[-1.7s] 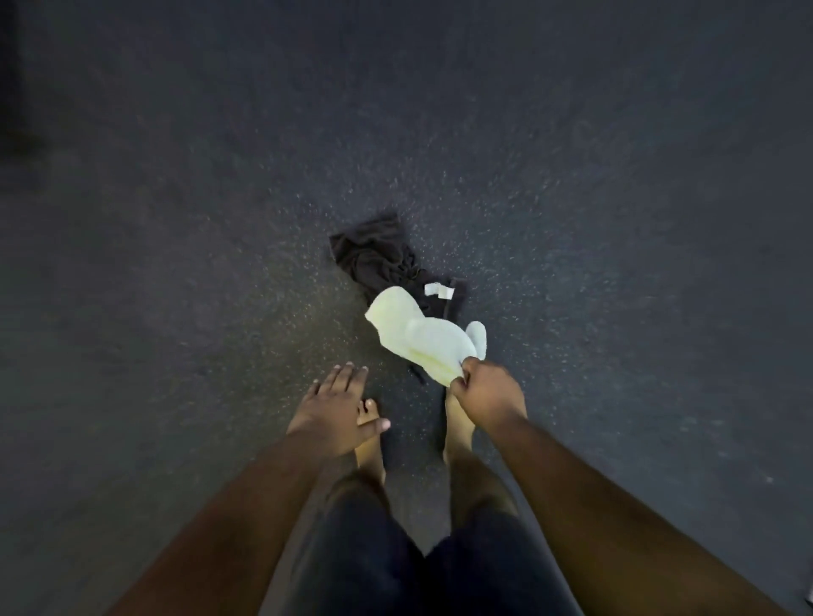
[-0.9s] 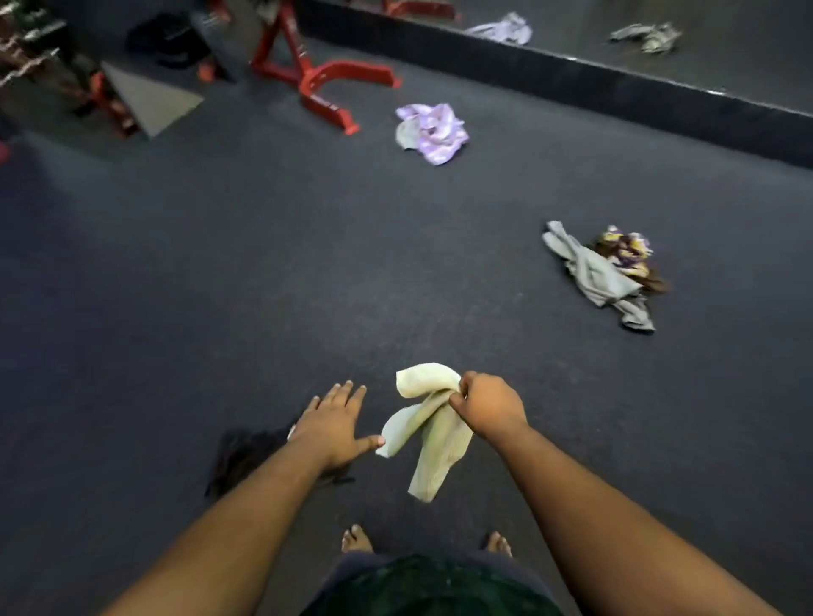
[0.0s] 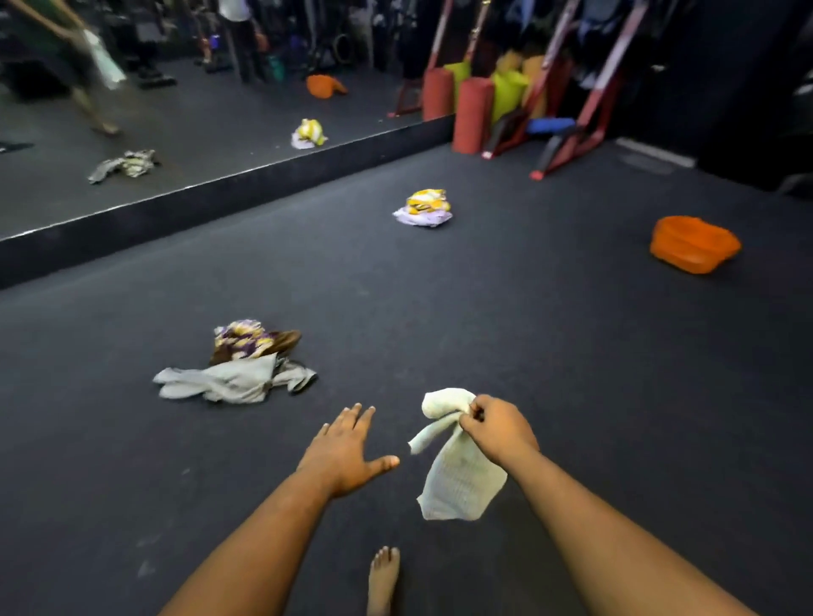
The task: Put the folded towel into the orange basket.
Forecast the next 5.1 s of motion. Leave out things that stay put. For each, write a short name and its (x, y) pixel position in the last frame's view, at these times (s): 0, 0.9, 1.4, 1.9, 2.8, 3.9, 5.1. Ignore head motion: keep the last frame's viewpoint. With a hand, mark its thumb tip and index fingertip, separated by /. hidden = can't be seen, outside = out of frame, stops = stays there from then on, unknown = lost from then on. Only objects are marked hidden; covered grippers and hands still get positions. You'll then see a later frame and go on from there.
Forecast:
pale yellow-green towel: (457, 461) (649, 329) (705, 256) (728, 211) (769, 162) (799, 113) (788, 103)
left hand: (397, 453)/(370, 399) (627, 277)/(610, 255) (680, 217)/(663, 207) (713, 173)/(702, 164) (755, 128)/(737, 131) (808, 86)/(799, 93) (799, 74)/(787, 84)
right hand: (463, 416)/(471, 424) (682, 295)/(684, 302) (733, 232)/(735, 237) (762, 186)/(763, 191) (789, 143)/(791, 147) (799, 113)/(799, 119) outside

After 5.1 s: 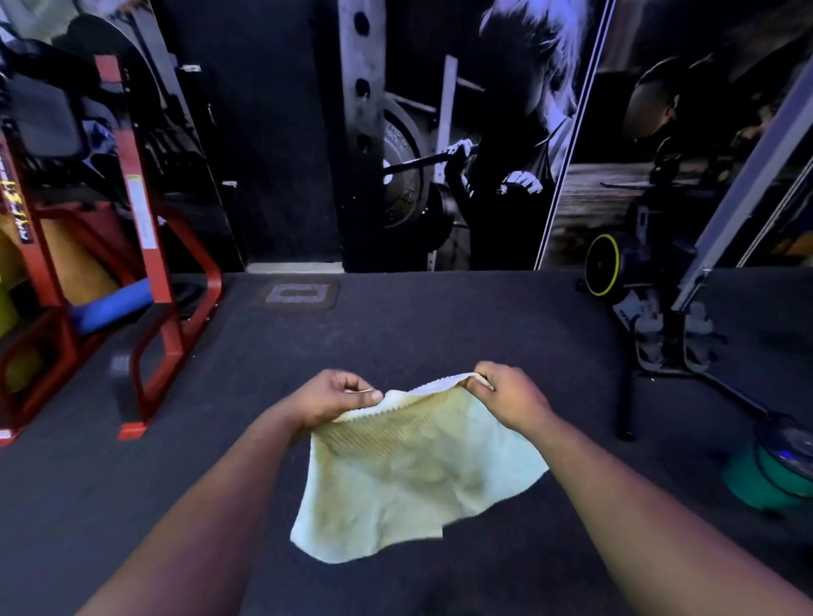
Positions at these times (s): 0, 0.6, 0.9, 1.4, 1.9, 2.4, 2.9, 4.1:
pale yellow-green towel: (413, 467) (397, 423) (414, 441) (431, 442) (421, 430) (415, 430) (409, 362) (450, 408)
left hand: (385, 401)/(374, 401) (321, 339)/(313, 352) (356, 353)/(349, 376) (405, 374)/(415, 367) (412, 375)/(421, 367) (370, 342)/(375, 344) (348, 286)/(389, 295) (408, 354)/(407, 363)
right hand: (469, 380)/(490, 391) (495, 387)/(520, 399) (467, 375)/(463, 359) (435, 392)/(423, 378) (425, 374)/(447, 376) (462, 352)/(473, 347) (451, 329)/(450, 318) (493, 354)/(492, 353)

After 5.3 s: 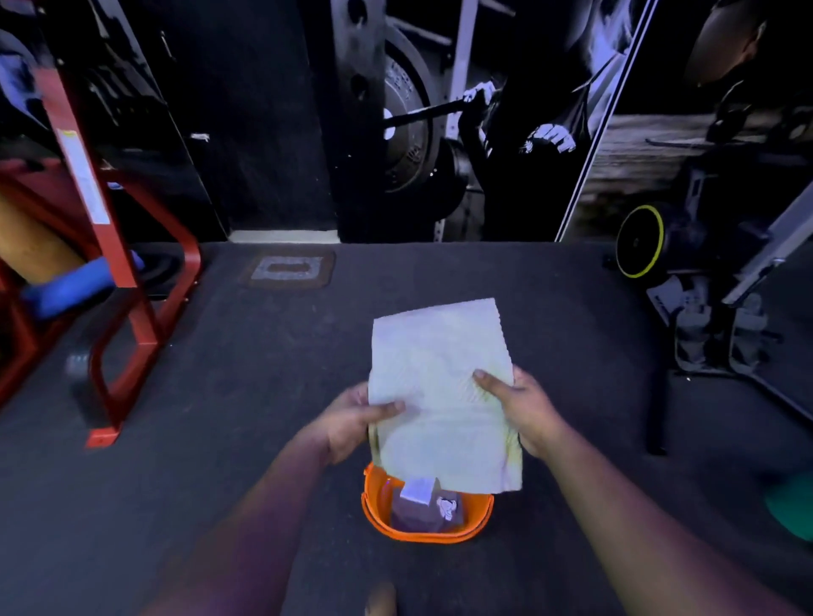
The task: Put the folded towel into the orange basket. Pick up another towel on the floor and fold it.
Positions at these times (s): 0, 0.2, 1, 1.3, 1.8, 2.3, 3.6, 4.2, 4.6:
pale yellow-green towel: (442, 396) (429, 398) (446, 361) (438, 431) (431, 496) (426, 513) (421, 521) (421, 521) hidden
left hand: (407, 401)/(406, 394) (393, 378)/(392, 372) (397, 335)/(412, 350) (412, 415)/(404, 415) (411, 492)/(403, 493) (422, 525)/(410, 491) (464, 489)/(448, 451) outside/(637, 582) unknown
right hand: (478, 376)/(475, 371) (465, 376)/(463, 367) (492, 326)/(475, 346) (463, 419)/(465, 412) (450, 488)/(460, 482) (432, 514)/(439, 491) (480, 493)/(508, 479) outside unknown

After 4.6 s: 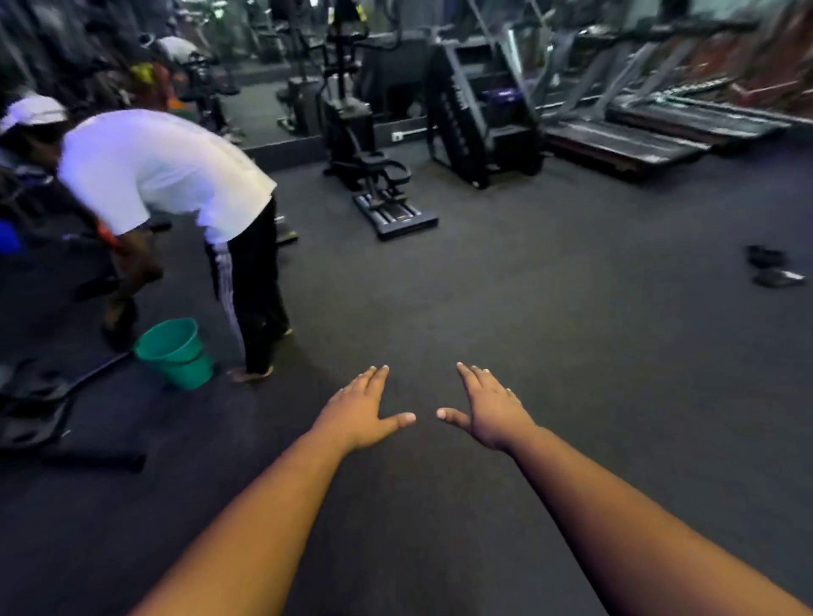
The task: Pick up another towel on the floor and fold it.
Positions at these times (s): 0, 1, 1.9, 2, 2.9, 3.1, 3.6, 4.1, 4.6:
left hand: (416, 413)/(384, 358) outside outside outside outside outside outside outside outside
right hand: (434, 409)/(461, 359) outside outside outside outside outside outside outside outside

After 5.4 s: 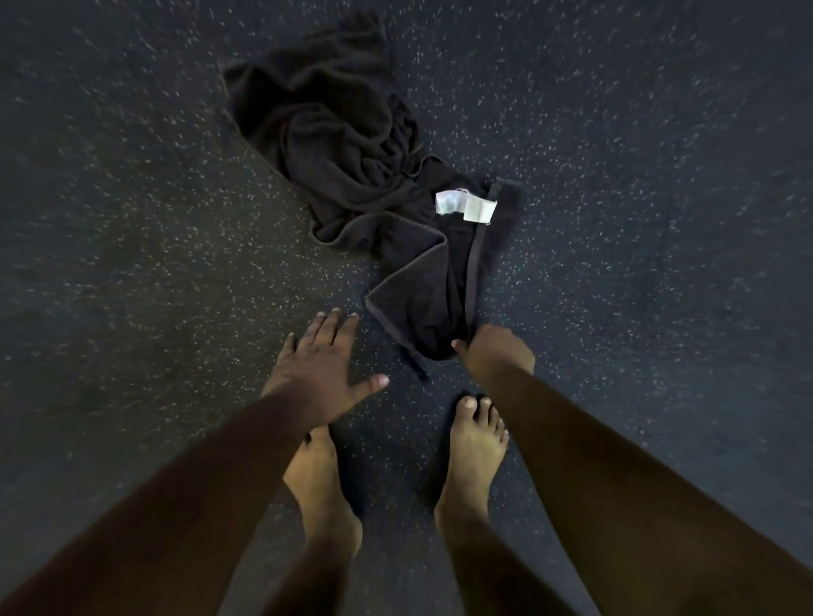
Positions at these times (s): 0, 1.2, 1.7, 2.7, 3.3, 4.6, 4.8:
left hand: (387, 372)/(350, 308) (408, 429)/(345, 303) unknown
right hand: (458, 339)/(484, 342) (516, 351)/(521, 353) unknown

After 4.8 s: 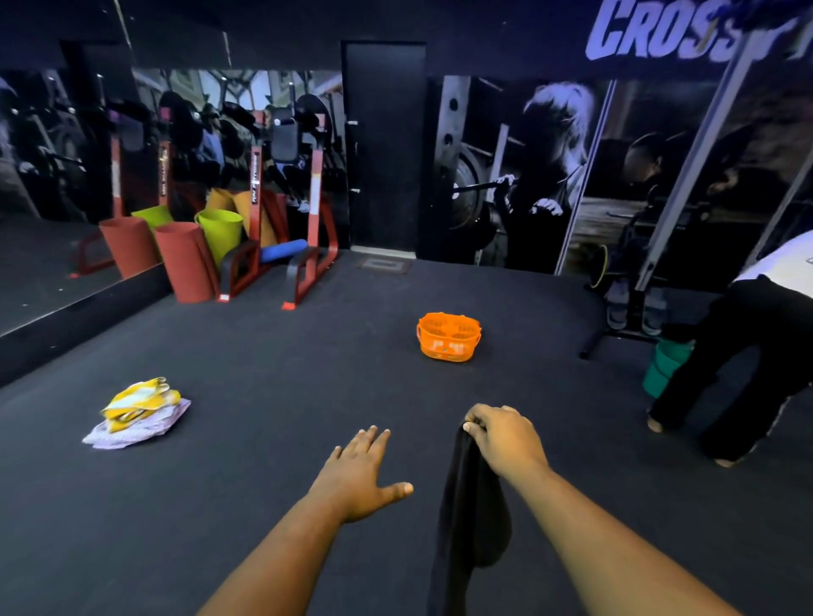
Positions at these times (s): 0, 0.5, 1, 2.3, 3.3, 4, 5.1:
dark brown towel with white tag: (470, 514) (446, 390) (454, 315) (446, 252) (450, 233) (441, 241) (446, 230)
left hand: (414, 483)/(385, 424) (407, 354)/(395, 322) (430, 287)/(416, 274) (455, 228)/(452, 229) (450, 214)/(446, 215) (426, 228)/(425, 227) (444, 212)/(447, 215)
right hand: (468, 421)/(468, 428) (466, 329)/(466, 333) (463, 281)/(464, 282) (463, 238)/(468, 240) (459, 214)/(462, 207) (468, 221)/(470, 223) (449, 210)/(456, 212)

